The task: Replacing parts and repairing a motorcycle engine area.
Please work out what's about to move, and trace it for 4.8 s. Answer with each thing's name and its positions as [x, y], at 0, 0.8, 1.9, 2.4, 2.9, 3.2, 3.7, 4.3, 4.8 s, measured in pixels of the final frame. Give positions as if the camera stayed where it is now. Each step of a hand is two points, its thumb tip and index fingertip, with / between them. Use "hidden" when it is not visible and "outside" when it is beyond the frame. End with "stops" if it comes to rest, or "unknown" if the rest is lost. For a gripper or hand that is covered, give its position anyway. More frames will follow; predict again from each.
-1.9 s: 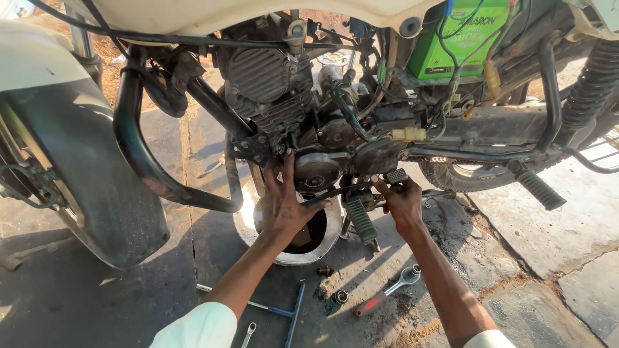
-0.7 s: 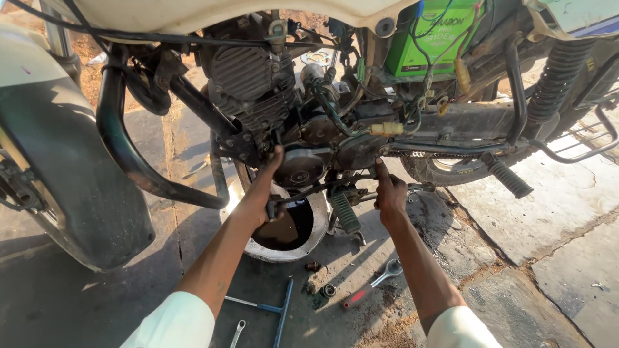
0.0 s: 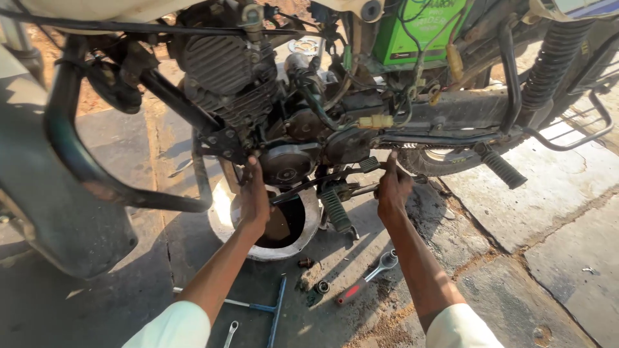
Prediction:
left hand: [250, 160]/[247, 165] [243, 150]/[273, 180] [280, 180]/[269, 201] [259, 197]/[259, 205] [342, 220]/[338, 182] [371, 215]/[368, 186] [360, 208]/[359, 200] [317, 251]/[293, 223] [285, 235]/[288, 231]
right hand: [392, 157]/[382, 169] [400, 146]/[412, 143] [434, 180]/[439, 181] [375, 150]/[380, 152] [428, 172]/[433, 173] [410, 155]/[431, 142] [403, 142]/[414, 144] [314, 236]/[308, 233] [288, 215]/[288, 205]

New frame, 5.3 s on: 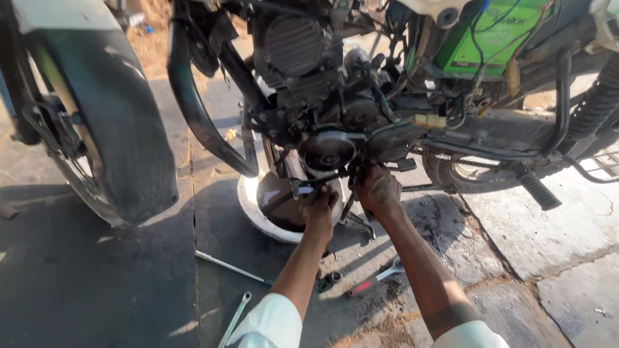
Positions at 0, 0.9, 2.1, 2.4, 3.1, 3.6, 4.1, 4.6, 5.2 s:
left hand: [331, 190]/[332, 186] [339, 179]/[341, 176] [335, 179]/[336, 178] stops
right hand: [357, 179]/[361, 170] [363, 164]/[363, 164] [361, 166]/[360, 168] [361, 166]/[360, 169] [359, 166]/[359, 169] [355, 170]/[358, 166] stops

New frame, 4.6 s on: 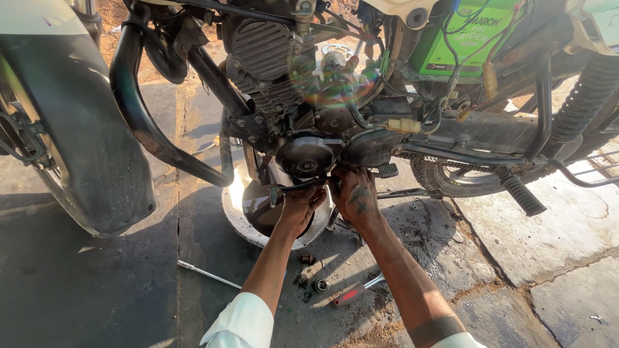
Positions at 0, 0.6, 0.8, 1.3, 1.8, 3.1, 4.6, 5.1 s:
blue T-handle socket wrench: [229, 282] [229, 282] [229, 282] [229, 282] [229, 282] [229, 282] [236, 293] [238, 260]
left hand: [316, 187]/[318, 186] [317, 187]/[318, 184] [315, 187]/[317, 186] [315, 187]/[317, 186] [314, 189]/[315, 187] [316, 194]/[315, 190] [283, 310]/[274, 299] [226, 265]/[218, 256]
right hand: [330, 180]/[335, 171] [331, 181]/[335, 172] [329, 182]/[334, 173] [328, 179]/[334, 170] [333, 180]/[339, 176] [331, 186]/[337, 178] [328, 183]/[333, 178] [281, 271]/[293, 273]

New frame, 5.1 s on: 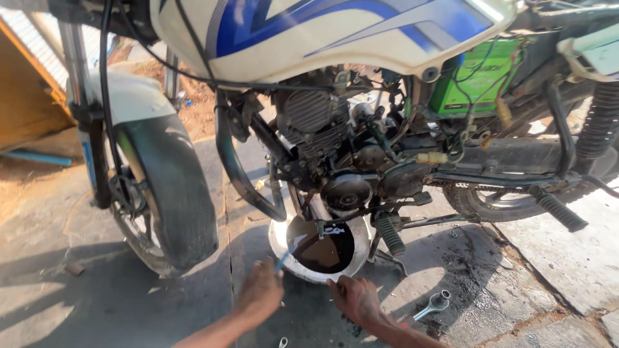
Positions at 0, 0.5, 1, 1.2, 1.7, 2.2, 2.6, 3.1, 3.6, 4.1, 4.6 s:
blue T-handle socket wrench: [293, 266] [266, 253] [274, 234] [279, 233] [288, 228] [287, 228] [278, 241] [281, 242] [283, 241] [284, 244] [284, 235]
left hand: [276, 276]/[268, 268] [233, 241]/[237, 256] [247, 232]/[248, 244] [249, 236]/[249, 246] [256, 233]/[252, 245] [262, 232]/[249, 243] [257, 226]/[242, 231] [235, 226]/[244, 240] [237, 230]/[244, 243] [234, 254]/[245, 258] [230, 236]/[240, 256]
right hand: [325, 282]/[335, 285] [319, 232]/[322, 234] [341, 214]/[337, 211] [339, 214]/[340, 204] [340, 217]/[344, 208] [330, 230]/[329, 226] [248, 268]/[248, 276] [266, 255]/[252, 259] [258, 252]/[254, 265] [249, 248]/[247, 255] [238, 239]/[240, 250]

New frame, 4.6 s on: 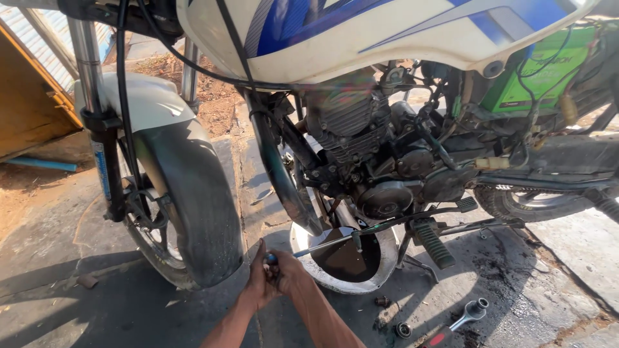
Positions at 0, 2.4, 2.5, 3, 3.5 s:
blue T-handle socket wrench: [321, 246] [322, 239] [315, 244] [315, 255] [309, 255]
left hand: [262, 246]/[273, 266] [268, 223]/[279, 233] [257, 228]/[269, 237] [259, 252]/[272, 255] [255, 279]/[260, 275]

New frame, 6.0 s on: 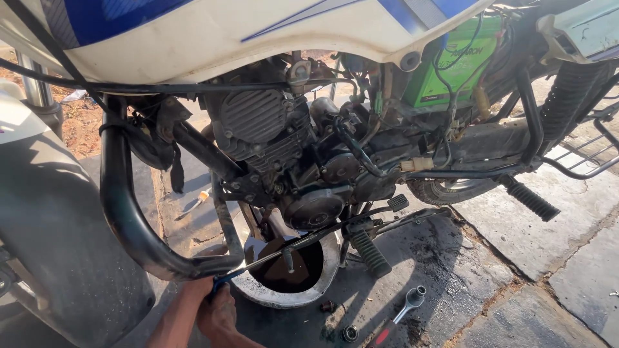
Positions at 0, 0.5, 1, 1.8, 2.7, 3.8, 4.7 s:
blue T-handle socket wrench: [259, 263] [262, 265] [258, 265] [254, 274] outside stops
left hand: [219, 244]/[215, 252] [220, 241]/[231, 250] [216, 245]/[222, 253] [196, 267]/[197, 270] outside outside outside

